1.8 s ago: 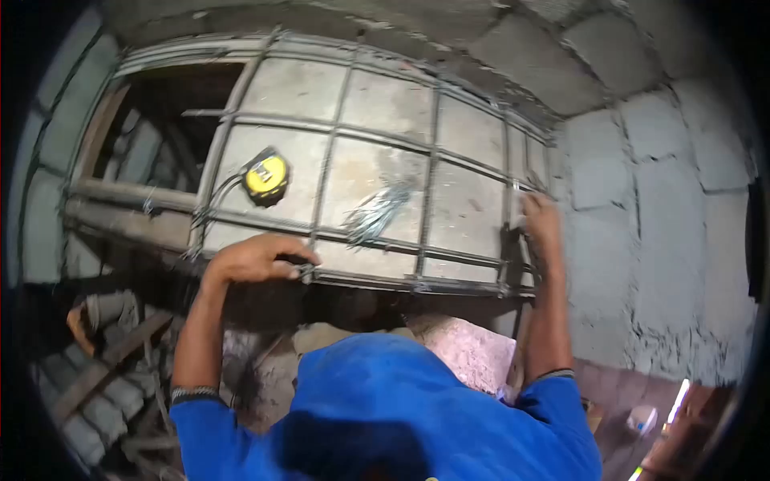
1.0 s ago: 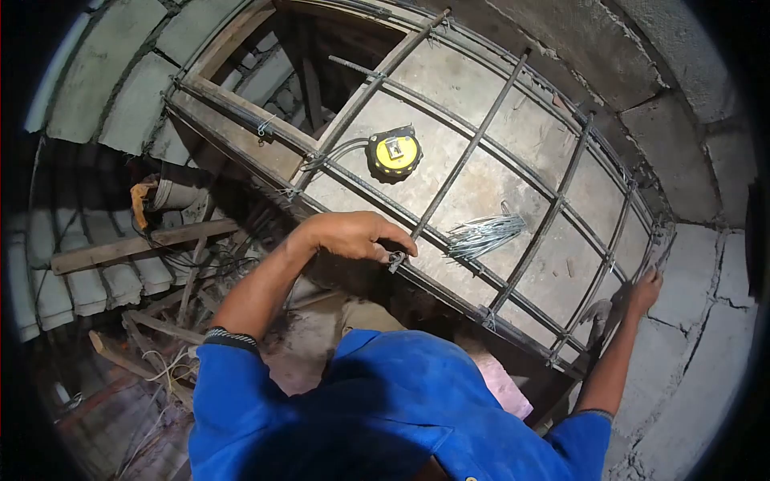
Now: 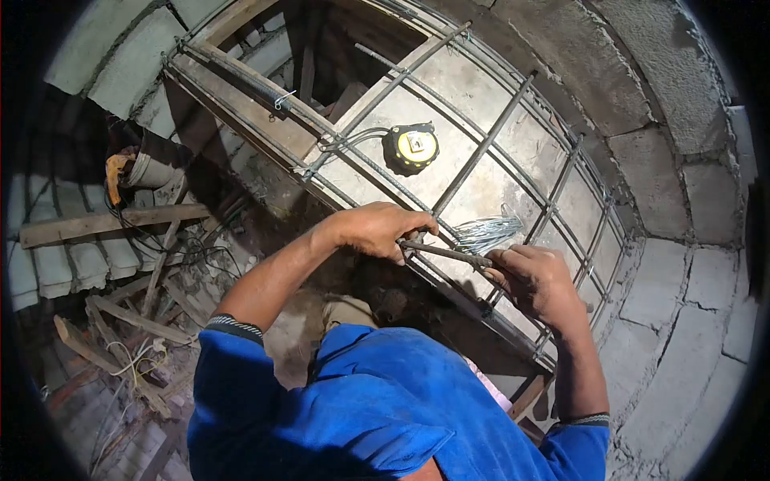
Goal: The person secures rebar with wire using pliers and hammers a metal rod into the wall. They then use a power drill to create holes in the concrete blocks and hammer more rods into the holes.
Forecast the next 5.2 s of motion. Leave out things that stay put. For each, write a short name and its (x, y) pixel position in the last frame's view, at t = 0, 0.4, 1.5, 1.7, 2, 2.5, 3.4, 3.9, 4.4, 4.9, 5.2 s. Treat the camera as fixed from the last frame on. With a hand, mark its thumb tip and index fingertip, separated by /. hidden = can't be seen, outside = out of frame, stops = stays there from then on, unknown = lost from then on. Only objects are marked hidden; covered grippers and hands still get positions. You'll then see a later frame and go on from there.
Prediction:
bent steel rebar tying hook: (463, 256) (468, 259) (507, 224) (518, 223) (528, 252) (496, 281) (459, 310) (421, 310) (387, 324) (325, 309) (294, 299)
left hand: (398, 264)/(432, 230) (401, 263)/(432, 239) (403, 268)/(439, 224) (421, 276)/(441, 234) (432, 258)/(428, 235) (424, 253)/(424, 213) (421, 248)/(416, 238) (435, 251)/(418, 234) outside (282, 324)/(291, 316) (288, 297)/(286, 288)
right hand: (494, 274)/(497, 259) (512, 276)/(502, 261) (542, 239)/(517, 229) (560, 248)/(535, 238) (543, 299)/(523, 237) (411, 275)/(429, 193) (500, 310)/(500, 319) (418, 362)/(428, 325) (371, 358)/(371, 351) (350, 304)/(335, 278) (318, 307)/(303, 290)

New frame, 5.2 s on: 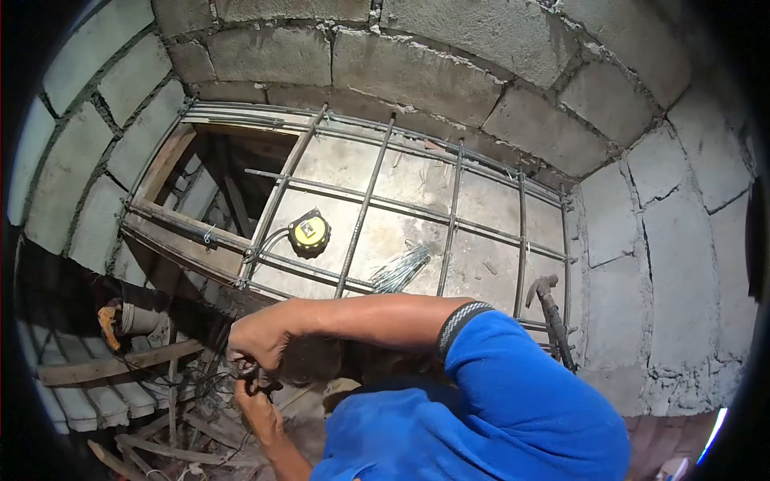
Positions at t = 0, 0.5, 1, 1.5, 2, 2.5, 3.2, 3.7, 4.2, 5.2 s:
bent steel rebar tying hook: (248, 368) (323, 218) (324, 288) (375, 273) (349, 262) (360, 261) (371, 269) (342, 260) (337, 263) (406, 269)
left hand: (253, 374)/(251, 368) (300, 323)/(292, 313) (337, 338)/(325, 332) (331, 325)/(344, 330) (340, 326)/(333, 331) (347, 324)/(319, 323) (340, 323)/(323, 305) (336, 322)/(327, 309) (331, 316)/(327, 307) (317, 320)/(311, 299)
right hand: (266, 370)/(252, 361) (309, 211)/(318, 215) (360, 293)/(342, 282) (375, 209)/(375, 229) (322, 198)/(333, 218) (345, 200)/(353, 216) (362, 202)/(366, 224) (304, 208)/(315, 223) (292, 222)/(300, 226) (439, 196)/(429, 218)

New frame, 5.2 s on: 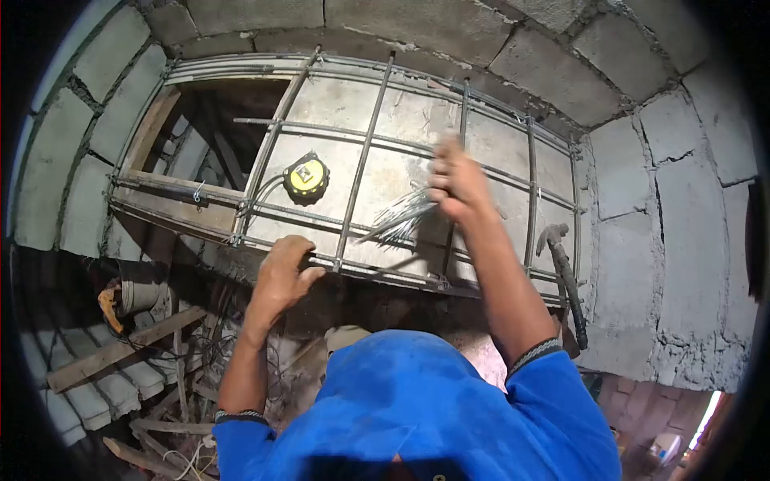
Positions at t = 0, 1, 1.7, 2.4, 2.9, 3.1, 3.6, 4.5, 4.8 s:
bent steel rebar tying hook: (415, 210) (481, 169) (510, 206) (516, 182) (542, 192) (554, 189) (659, 178) (490, 164) (430, 174)
bundle of cut tie wires: (399, 219) (432, 201) (464, 201) (470, 200) (495, 187) (506, 195) (499, 219) (503, 211) (503, 211)
single thin tie wire: hidden hidden hidden hidden hidden hidden (653, 136) (453, 153) (439, 136)
left hand: (319, 272)/(311, 249) (446, 198)/(444, 176) (474, 195)/(478, 179) (483, 181)/(489, 169) (509, 165)/(514, 158) (526, 174)/(529, 169) (513, 192)/(507, 194) (423, 136)/(448, 151) (445, 139)/(444, 173)
right hand: (451, 131)/(439, 155) (478, 181)/(478, 172) (497, 179)/(501, 186) (506, 173)/(509, 173) (531, 167)/(531, 169) (541, 171)/(541, 171) (662, 144)/(659, 146) (512, 142)/(498, 142) (435, 230)/(434, 194)

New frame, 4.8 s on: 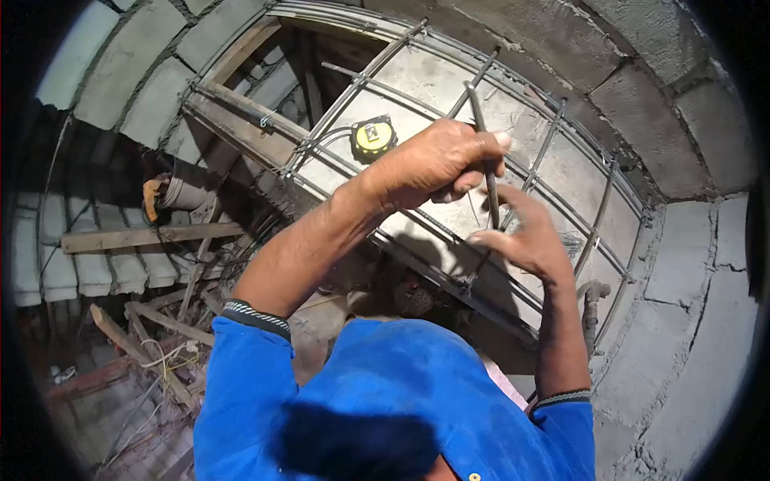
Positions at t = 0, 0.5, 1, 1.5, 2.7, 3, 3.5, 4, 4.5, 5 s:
bent steel rebar tying hook: (490, 174) (440, 147) (384, 101) (422, 120) (447, 87) (476, 75) (508, 100) (501, 96) (505, 101) (507, 102)
single thin tie wire: (505, 135) (385, 152) (345, 92) (391, 99) (430, 67) (469, 55) (475, 49) (483, 43) (482, 35) (489, 49)
left hand: (510, 139)/(499, 176) (356, 131)/(379, 150) (328, 74)/(353, 76) (390, 77)/(399, 89) (425, 63)/(435, 60) (459, 63)/(468, 72) (467, 50)/(466, 52) (474, 44)/(476, 41) (476, 36)/(473, 38) (478, 49)/(479, 51)
right hand: (473, 232)/(487, 197) (419, 175)/(417, 157) (359, 109)/(369, 109) (401, 116)/(393, 132) (421, 83)/(415, 95) (460, 67)/(452, 65) (497, 101)/(513, 111) (493, 97)/(494, 105) (497, 102)/(495, 109) (500, 104)/(496, 110)

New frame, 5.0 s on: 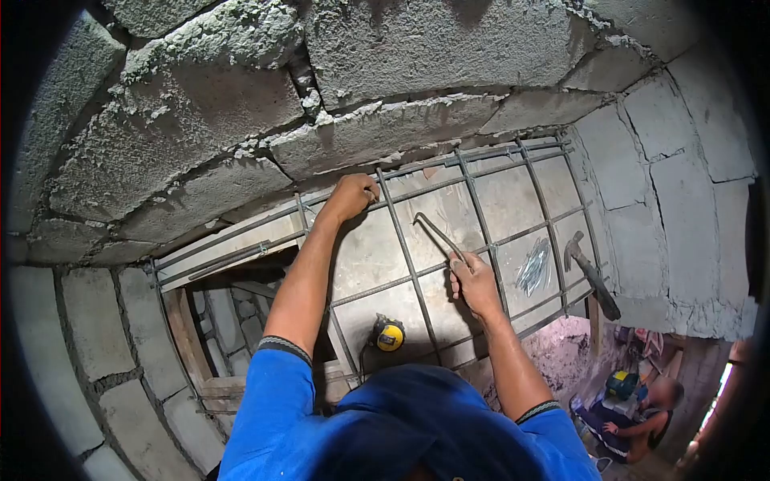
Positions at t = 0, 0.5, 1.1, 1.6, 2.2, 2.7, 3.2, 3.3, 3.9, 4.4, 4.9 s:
bent steel rebar tying hook: (452, 248) (457, 240) (423, 197) (411, 209) (420, 187) (440, 182) (432, 179) (429, 181) (424, 197) (396, 204) (405, 165)
left hand: (371, 194)/(373, 193) (374, 194)/(381, 189) (380, 197)/(379, 191) (378, 173)/(374, 171) (368, 183)/(402, 188) (382, 173)/(398, 165) (387, 171)/(392, 168) (387, 171)/(392, 169) (393, 169)/(398, 167) (359, 186)/(390, 169) (361, 183)/(391, 176)
right hand: (454, 261)/(450, 259) (457, 251)/(451, 249) (423, 205)/(423, 193) (410, 213)/(405, 204) (430, 192)/(426, 184) (446, 187)/(449, 176) (453, 199)/(447, 183) (442, 184)/(447, 181) (441, 210)/(442, 204) (417, 220)/(417, 213) (415, 157)/(425, 159)

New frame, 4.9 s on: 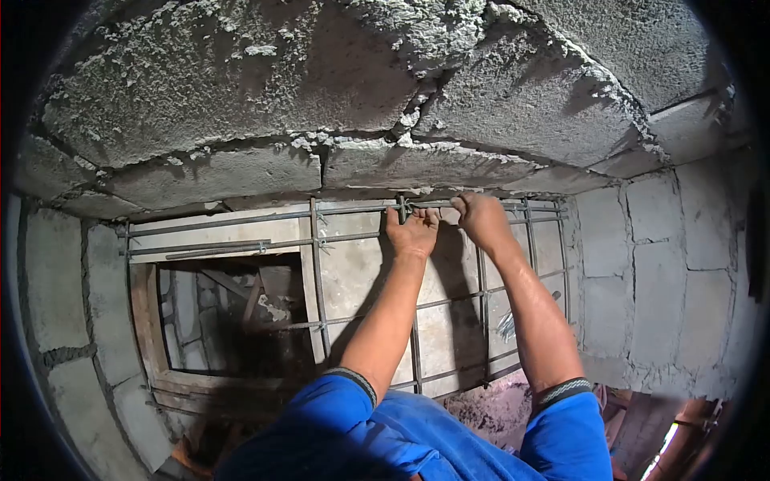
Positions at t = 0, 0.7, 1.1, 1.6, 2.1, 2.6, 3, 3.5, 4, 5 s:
bent steel rebar tying hook: (443, 204) (451, 220) (454, 221) (451, 224) (434, 221) (402, 239) (404, 237) (408, 252) (421, 232) (469, 323)
left hand: (382, 207)/(414, 208) (344, 225)/(338, 221) (339, 261)/(295, 246) (338, 257)/(295, 245) (342, 258)/(297, 246) (347, 255)/(299, 243) (345, 256)/(298, 245) (346, 259)/(299, 246) (346, 259)/(299, 245) (323, 306)/(306, 284)
right hand: (456, 200)/(462, 203) (468, 239)/(476, 235) (476, 239)/(475, 229) (478, 224)/(478, 224) (457, 232)/(459, 228) (402, 255)/(406, 268) (406, 247)/(408, 254) (425, 264)/(436, 264) (433, 249)/(441, 257) (537, 299)/(535, 304)

